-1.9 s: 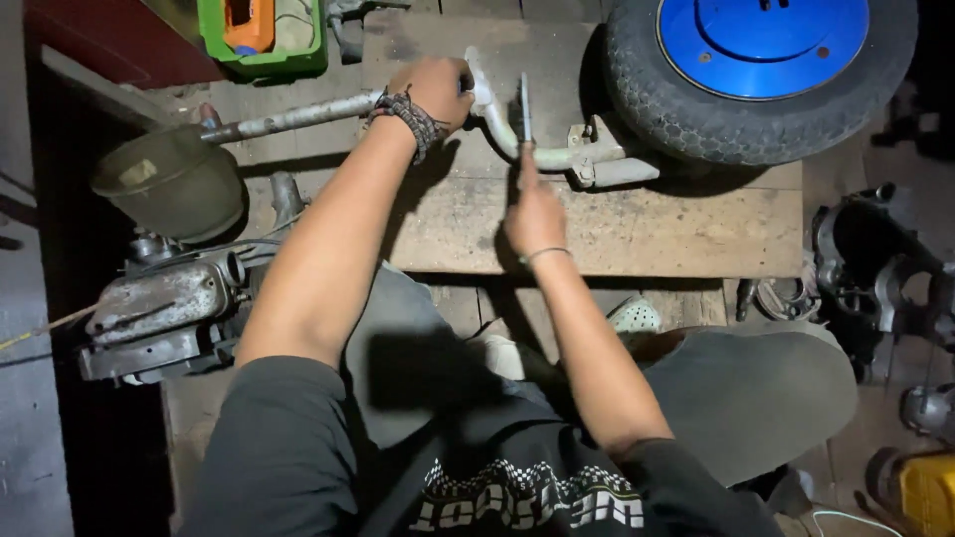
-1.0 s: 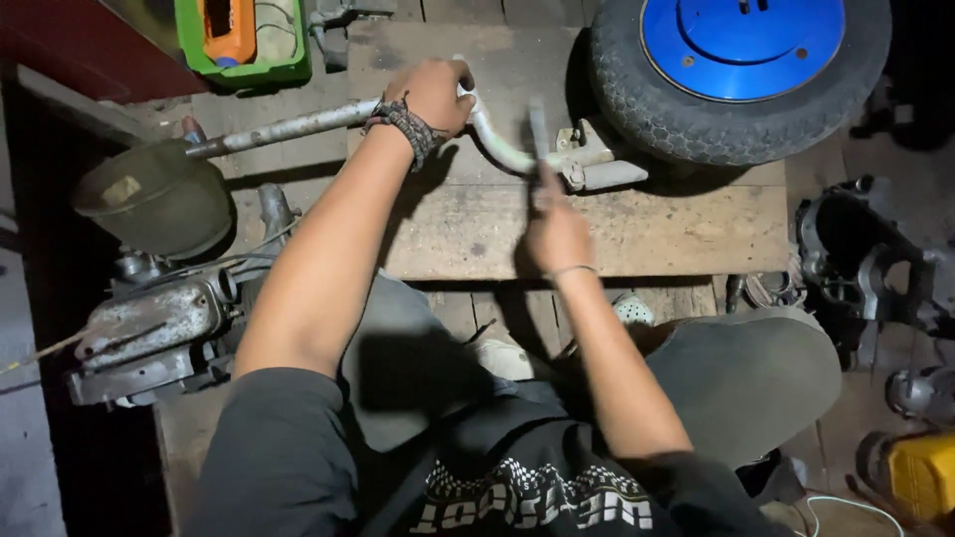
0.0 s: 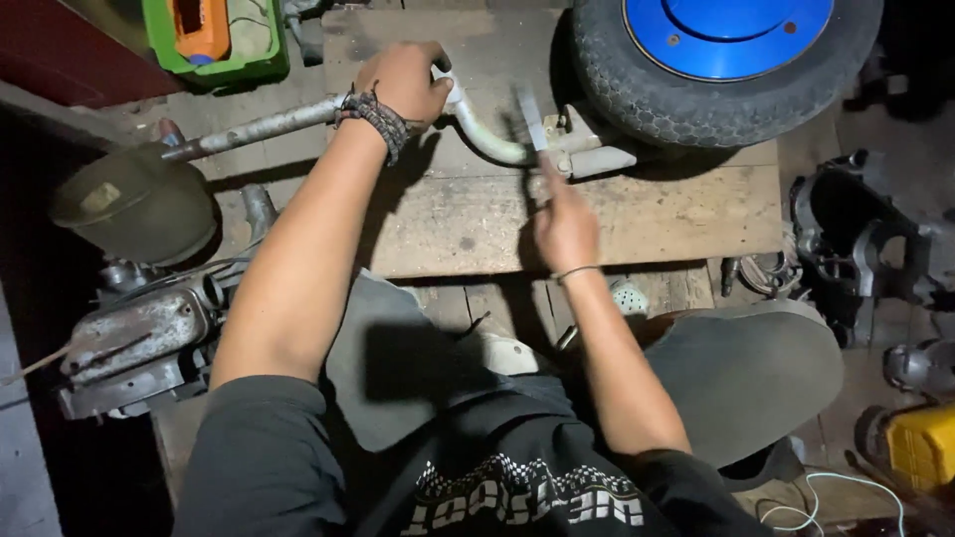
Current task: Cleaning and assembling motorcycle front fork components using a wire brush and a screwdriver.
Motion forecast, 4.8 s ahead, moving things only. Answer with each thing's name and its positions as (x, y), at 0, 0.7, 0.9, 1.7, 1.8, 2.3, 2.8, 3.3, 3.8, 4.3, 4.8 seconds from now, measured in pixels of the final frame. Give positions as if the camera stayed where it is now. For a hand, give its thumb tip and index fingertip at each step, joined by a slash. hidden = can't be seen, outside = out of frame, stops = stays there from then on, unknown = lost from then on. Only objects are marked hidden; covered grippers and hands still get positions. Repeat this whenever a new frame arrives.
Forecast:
wire brush with red handle: (539, 145) (565, 139) (563, 145) (552, 147) (555, 142) (546, 143) (541, 150) (497, 161) (480, 139) (480, 136) (480, 125)
left hand: (439, 82)/(436, 62) (472, 103)/(475, 85) (486, 90)/(492, 73) (518, 93)/(527, 68) (500, 93)/(507, 67) (508, 91)/(515, 71) (492, 71)/(499, 46) (449, 24)/(435, 5) (450, 37)/(444, 20) (436, 38)/(422, 46) (412, 66)/(405, 48)
right hand: (555, 216)/(549, 155) (568, 216)/(573, 158) (567, 219)/(571, 165) (561, 213)/(559, 159) (567, 210)/(566, 155) (555, 209)/(550, 153) (552, 225)/(551, 166) (498, 228)/(502, 161) (496, 214)/(496, 152) (528, 132)/(509, 124) (529, 127)/(538, 129)

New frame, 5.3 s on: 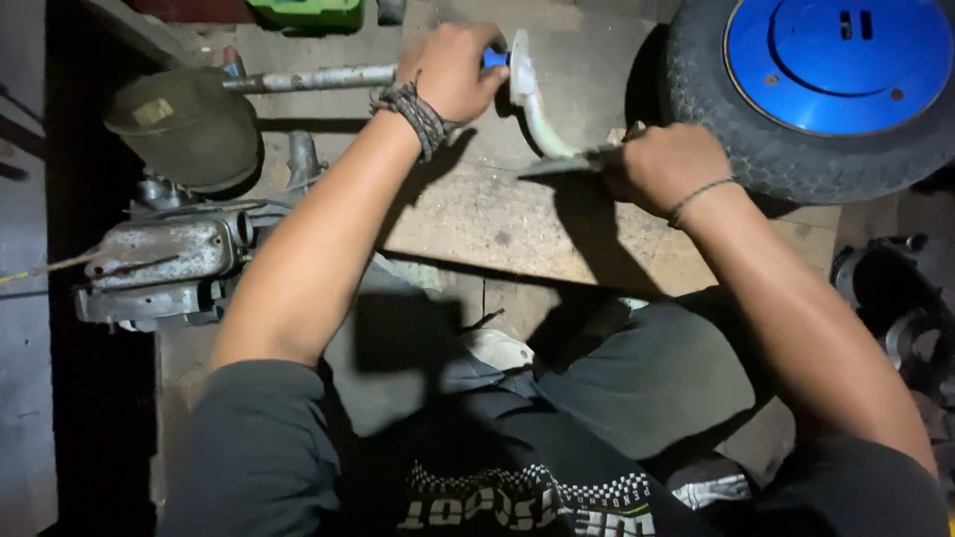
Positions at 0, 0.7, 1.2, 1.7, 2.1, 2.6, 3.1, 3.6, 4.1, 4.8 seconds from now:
wire brush with red handle: (579, 164) (588, 165) (612, 176) (623, 182) (613, 175) (617, 177) (593, 172) (628, 154) (678, 165) (680, 184)
left hand: (495, 68)/(493, 46) (489, 70)/(486, 51) (491, 69)/(493, 51) (495, 68)/(495, 52) (499, 70)/(494, 50) (507, 76)/(506, 54) (515, 77)/(514, 56) (531, 84)/(530, 61) (538, 88)/(538, 63) (618, 83)/(623, 57)
right hand: (626, 169)/(655, 172) (641, 167)/(669, 171) (669, 181)/(687, 183) (669, 185)/(704, 183) (643, 188)/(683, 182) (667, 187)/(704, 186) (646, 187)/(653, 180) (663, 181)/(683, 183) (701, 236)/(706, 238) (694, 234)/(703, 243)

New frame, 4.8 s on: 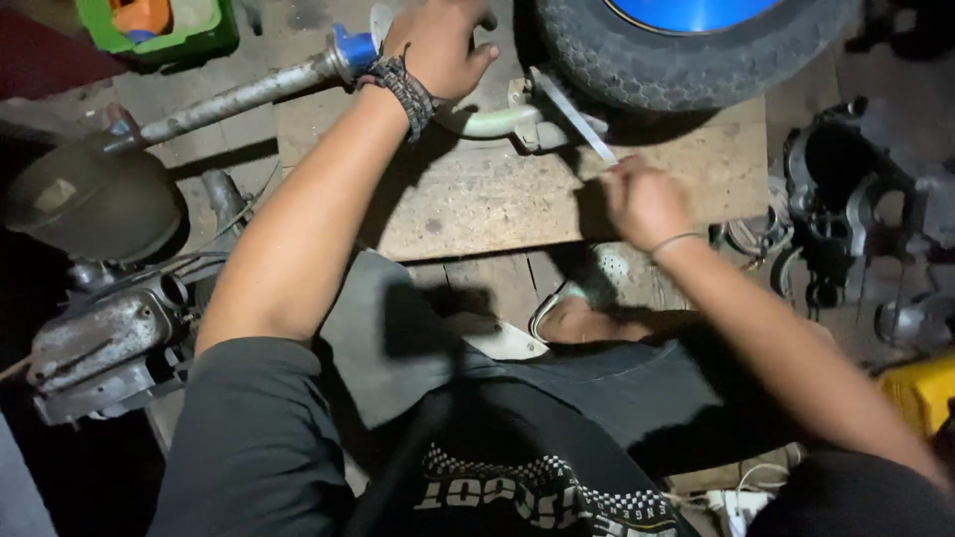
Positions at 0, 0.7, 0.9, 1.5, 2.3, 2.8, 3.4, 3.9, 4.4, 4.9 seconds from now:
wire brush with red handle: (585, 130) (547, 155) (552, 161) (595, 140) (555, 158) (572, 122) (519, 120) (559, 129) (578, 123) (559, 114)
left hand: (486, 49)/(481, 22) (505, 48)/(508, 19) (526, 98)/(533, 80) (510, 75)/(519, 49) (480, 63)/(489, 33) (487, 73)/(493, 47) (459, 54)/(464, 29) (472, 54)/(470, 26) (473, 76)/(475, 52) (513, 103)/(509, 75)
right hand: (611, 175)/(625, 182) (564, 201)/(573, 199) (561, 207)/(577, 212) (631, 175)/(649, 174) (590, 182)/(612, 165) (609, 153)/(633, 154) (574, 142)/(594, 150) (604, 137)/(628, 137) (618, 140)/(629, 144) (597, 133)/(603, 140)

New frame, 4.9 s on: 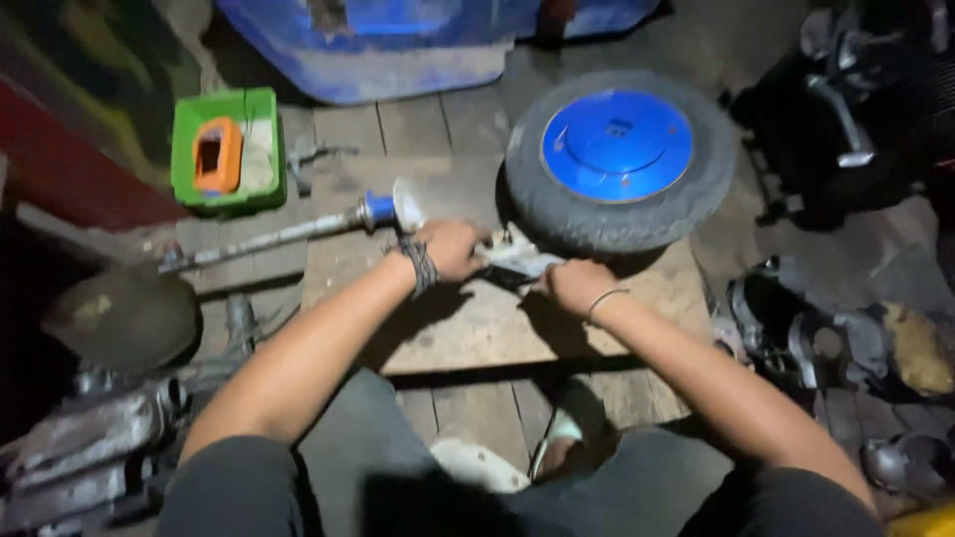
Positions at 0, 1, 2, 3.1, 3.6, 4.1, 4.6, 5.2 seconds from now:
wire brush with red handle: (522, 268) (529, 266) (536, 279) (449, 242) (443, 254) (466, 261) (511, 273) (517, 274)
left hand: (484, 260)/(481, 240) (473, 255)/(471, 240) (459, 258)/(463, 236) (472, 274)/(467, 285) (409, 259)/(383, 265) (438, 267)/(407, 270) (488, 287)/(467, 280) (485, 289)/(469, 283)
right hand: (552, 283)/(559, 289) (559, 288)/(569, 294) (567, 297)/(579, 297) (492, 321)/(499, 294) (683, 231)/(683, 211) (642, 235)/(642, 215) (629, 245)/(644, 239) (609, 254)/(622, 226)

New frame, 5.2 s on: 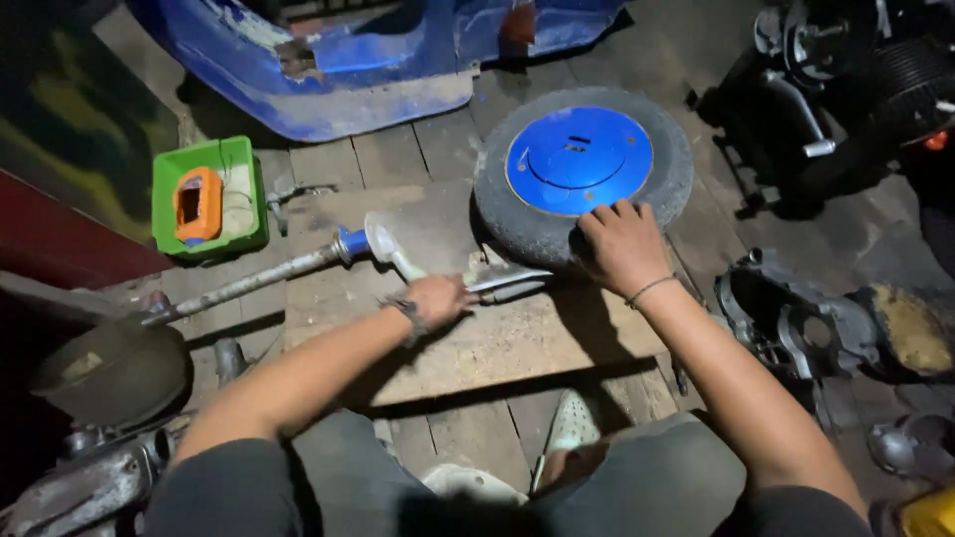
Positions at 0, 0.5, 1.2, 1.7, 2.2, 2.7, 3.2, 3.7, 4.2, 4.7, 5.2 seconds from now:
wire brush with red handle: (500, 283) (457, 291) (477, 285) (450, 273) (478, 279) (467, 268) (470, 264) (459, 254) (476, 283) (452, 281) (429, 294)
left hand: (469, 301)/(454, 297) (428, 306)/(414, 299) (455, 300)/(431, 312) (418, 277)/(403, 282) (444, 282)/(429, 283) (435, 272)/(419, 271) (438, 262)/(425, 260) (430, 251)/(413, 249) (446, 286)/(427, 286) (423, 293)/(405, 298) (397, 304)/(376, 308)
right hand: (581, 254)/(589, 226) (574, 259)/(583, 234) (583, 254)/(584, 218) (585, 255)/(586, 220) (576, 255)/(575, 218) (634, 242)/(641, 205) (642, 230)/(651, 199) (652, 225)/(651, 197) (665, 210)/(656, 193) (677, 207)/(666, 187) (681, 215)/(669, 188)

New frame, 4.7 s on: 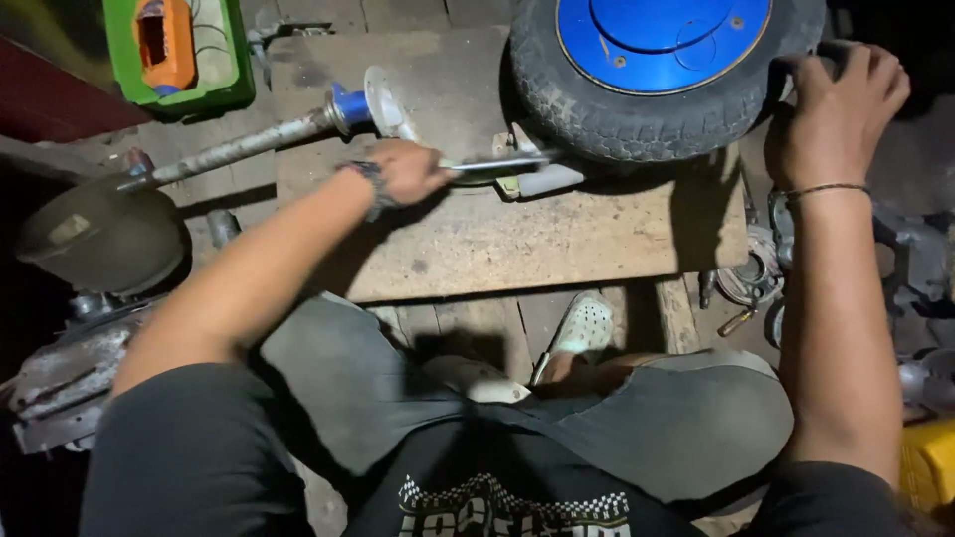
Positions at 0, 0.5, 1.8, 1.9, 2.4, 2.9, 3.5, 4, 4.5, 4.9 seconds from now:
wire brush with red handle: (485, 164) (456, 177) (529, 196) (526, 197) (526, 194) (476, 187) (490, 199) (479, 192) (462, 177) (448, 154)
left hand: (450, 175)/(428, 179) (419, 186)/(394, 187) (506, 207)/(475, 200) (500, 204)/(471, 203) (501, 207)/(464, 202) (445, 189)/(425, 172) (457, 195)/(439, 174) (444, 186)/(418, 172) (436, 174)/(402, 166) (414, 151)/(389, 139)
right hand: (795, 92)/(789, 60) (794, 103)/(791, 63) (789, 83)/(781, 59) (779, 92)/(774, 60) (776, 94)/(778, 57) (803, 95)/(793, 56) (771, 100)/(775, 60) (769, 102)/(778, 63) stops

